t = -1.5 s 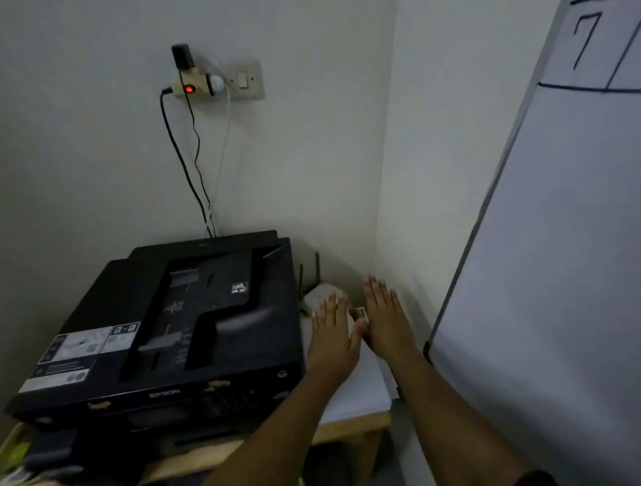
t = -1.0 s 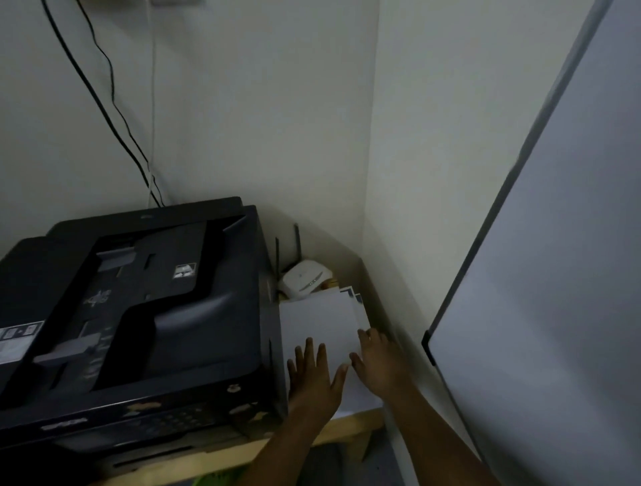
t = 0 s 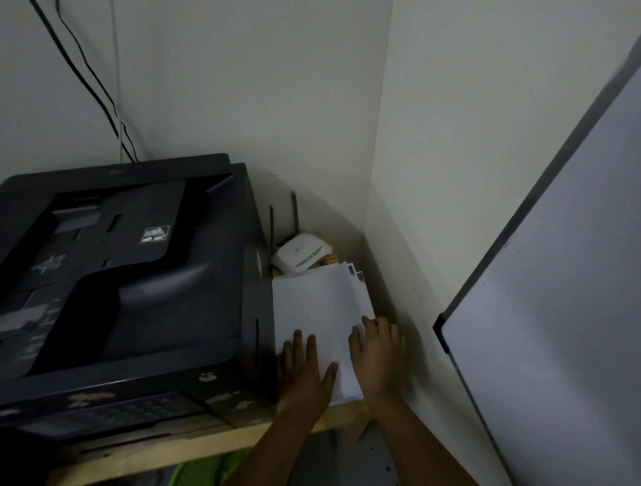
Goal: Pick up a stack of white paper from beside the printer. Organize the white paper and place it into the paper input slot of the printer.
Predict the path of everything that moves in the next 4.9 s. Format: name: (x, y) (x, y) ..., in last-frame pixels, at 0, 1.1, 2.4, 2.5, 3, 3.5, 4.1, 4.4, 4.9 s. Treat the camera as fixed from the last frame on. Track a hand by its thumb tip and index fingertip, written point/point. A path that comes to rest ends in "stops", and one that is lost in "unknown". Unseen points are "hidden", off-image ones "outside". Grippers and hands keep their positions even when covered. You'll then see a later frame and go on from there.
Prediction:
stack of white paper: (320, 326) (320, 326) (318, 325) (320, 323) (340, 258) (204, 70) outside outside outside
left hand: (336, 362)/(311, 332) (334, 358)/(308, 331) (332, 350)/(302, 326) (333, 347)/(303, 324) (343, 256)/(303, 239) (104, 85)/(90, 104) outside outside outside
right hand: (357, 330)/(367, 326) (337, 323)/(356, 317) (351, 313)/(349, 309) (354, 310)/(351, 307) (383, 243)/(381, 241) (337, 114)/(327, 112) outside outside outside

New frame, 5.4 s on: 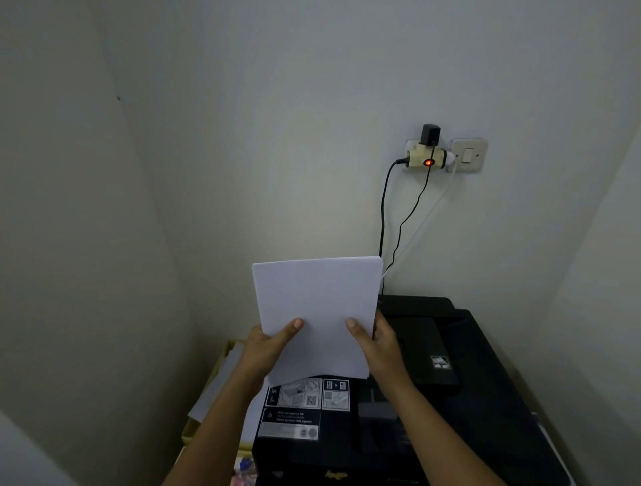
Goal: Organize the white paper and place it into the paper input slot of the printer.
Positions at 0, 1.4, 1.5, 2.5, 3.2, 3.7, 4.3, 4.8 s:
stack of white paper: (317, 319) (315, 318) (316, 318) (319, 317) (379, 377) (465, 485) outside outside
left hand: (299, 320)/(293, 316) (299, 320)/(291, 314) (299, 320)/(291, 315) (308, 328)/(296, 324) (366, 374)/(345, 366) (433, 476)/(407, 455) outside outside
right hand: (349, 323)/(353, 307) (336, 331)/(341, 320) (333, 332)/(339, 320) (336, 337)/(341, 330) (419, 370)/(414, 349) (521, 485)/(506, 448) outside outside

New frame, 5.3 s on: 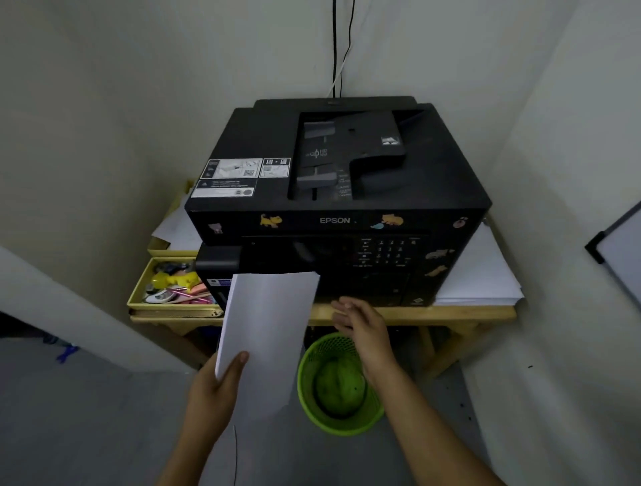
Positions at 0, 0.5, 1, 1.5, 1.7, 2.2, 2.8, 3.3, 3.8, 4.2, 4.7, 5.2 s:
stack of white paper: (266, 341) (254, 345) (258, 346) (259, 349) (258, 348) (246, 349) (246, 353) (285, 368) (302, 355) (301, 366) (298, 397) (293, 407)
black printer paper tray: (346, 293) (346, 293) (346, 293) (340, 292) (339, 291) (334, 292) (336, 304) (335, 303) (337, 300) (335, 310) (332, 330) (334, 338)
left hand: (244, 353)/(241, 345) (232, 359)/(227, 354) (235, 356)/(232, 353) (237, 362)/(236, 359) (236, 361)/(235, 359) (226, 362)/(222, 356) (223, 364)/(222, 360) (259, 362)/(261, 344) (294, 339)/(297, 303) (293, 349)/(297, 325) (293, 380)/(298, 349) (292, 393)/(298, 362)
right hand: (349, 305)/(340, 301) (348, 300)/(346, 297) (345, 288)/(347, 289) (342, 284)/(342, 288) (345, 283)/(339, 292) (342, 287)/(344, 297) (344, 318)/(342, 327) (366, 326)/(374, 313) (358, 332)/(366, 313) (360, 350)/(368, 332) (363, 382)/(371, 362) (366, 393)/(371, 373)

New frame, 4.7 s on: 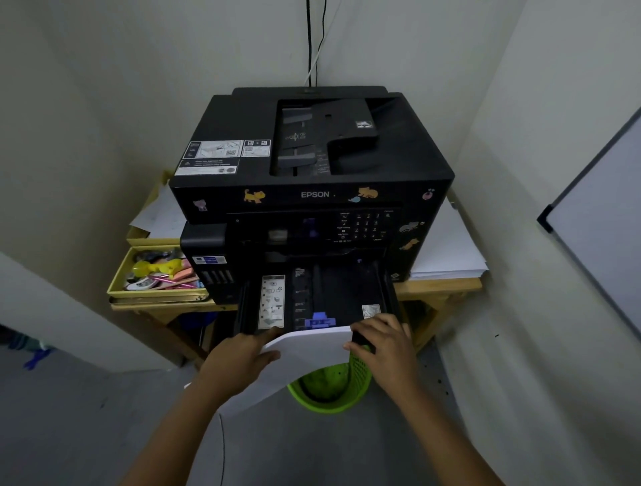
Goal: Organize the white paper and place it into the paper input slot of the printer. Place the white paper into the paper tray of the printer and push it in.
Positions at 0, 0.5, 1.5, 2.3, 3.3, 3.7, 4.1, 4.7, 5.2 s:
stack of white paper: (285, 363) (281, 372) (270, 293) (254, 77) (251, 15) (244, 21) (235, 25) (245, 28) (257, 42)
black printer paper tray: (316, 303) (318, 309) (308, 286) stops
left hand: (280, 347)/(284, 319) (280, 359)/(285, 332) (246, 276)/(249, 275) (201, 70)/(208, 77) (216, 12)/(216, 38) (205, 8)/(204, 39) (189, 16)/(192, 42) (201, 12)/(197, 38) (220, 35)/(219, 53)
right hand: (346, 347)/(353, 329) (349, 354)/(353, 338) (338, 271)/(346, 254) (308, 95)/(311, 74) (317, 23)/outside (313, 31)/outside (311, 35)/(332, 14) (319, 43)/(342, 24) (322, 46)/(343, 37)

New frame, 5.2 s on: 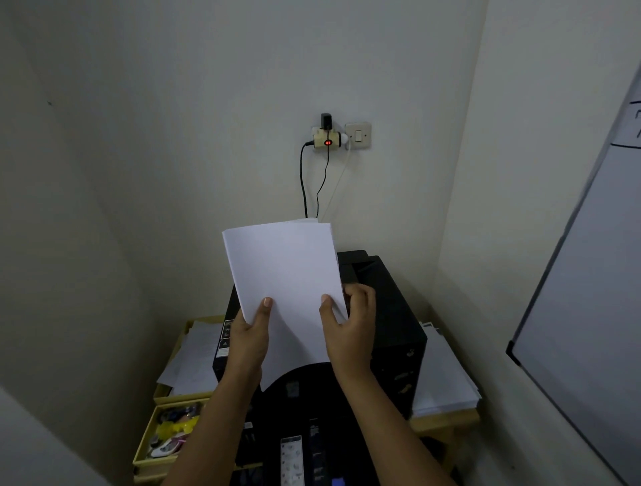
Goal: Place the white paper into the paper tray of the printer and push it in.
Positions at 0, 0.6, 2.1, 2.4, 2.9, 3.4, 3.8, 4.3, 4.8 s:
stack of white paper: (287, 296) (298, 320) (316, 353) (318, 352) (322, 357) (328, 362) (333, 367) (348, 378) (334, 387)
thin bunch of white paper: hidden hidden hidden hidden hidden (265, 376) (266, 381) (263, 389) (249, 399)
left hand: (267, 297)/(262, 296) (268, 321)/(264, 312) (250, 327)/(286, 334) (254, 331)/(288, 334) (261, 329)/(285, 335) (260, 341)/(274, 347) (270, 356)/(278, 357) (251, 364)/(257, 370) (241, 375)/(247, 382)
right hand: (326, 297)/(338, 291) (335, 305)/(334, 287) (350, 329)/(338, 323) (351, 332)/(339, 325) (352, 335)/(339, 329) (357, 329)/(346, 326) (362, 334)/(354, 332) (374, 350)/(367, 342) (364, 354)/(356, 343)

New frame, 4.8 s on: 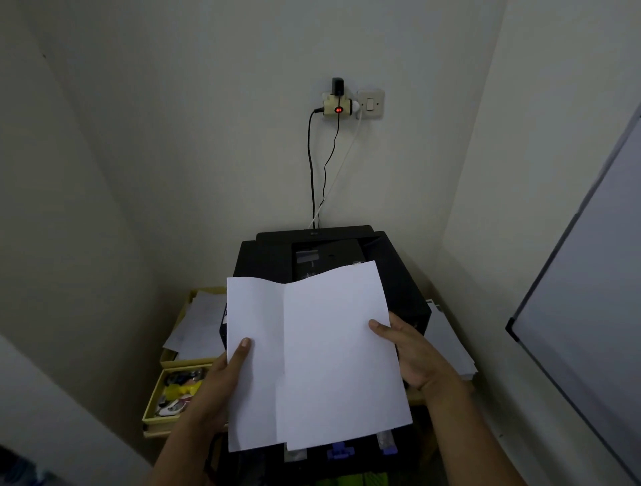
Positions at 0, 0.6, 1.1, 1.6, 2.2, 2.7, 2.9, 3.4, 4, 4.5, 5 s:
stack of white paper: (340, 354) (335, 343) (339, 345) (344, 347) (347, 353) (344, 386) (347, 404) (360, 466) (353, 455) (339, 445) (344, 445)
thin bunch of white paper: (257, 363) (257, 352) (263, 351) (267, 352) (271, 360) (265, 386) (264, 400) (256, 433) (237, 466) (222, 485) (228, 480)
left hand: (250, 339)/(255, 346) (251, 333)/(257, 340) (261, 326)/(264, 338) (261, 331)/(267, 338) (271, 333)/(270, 346) (256, 356)/(254, 367) (246, 373)/(237, 378) (233, 410)/(229, 416) (218, 443)/(220, 455) (204, 462)/(208, 482) (210, 457)/(213, 478)
right hand: (371, 323)/(363, 312) (363, 312)/(370, 292) (368, 316)/(362, 308) (372, 317)/(366, 309) (373, 323)/(369, 310) (372, 358)/(371, 338) (374, 379)/(371, 359) (385, 436)/(378, 415) (375, 434)/(372, 422) (358, 422)/(357, 413) (359, 423)/(358, 414)

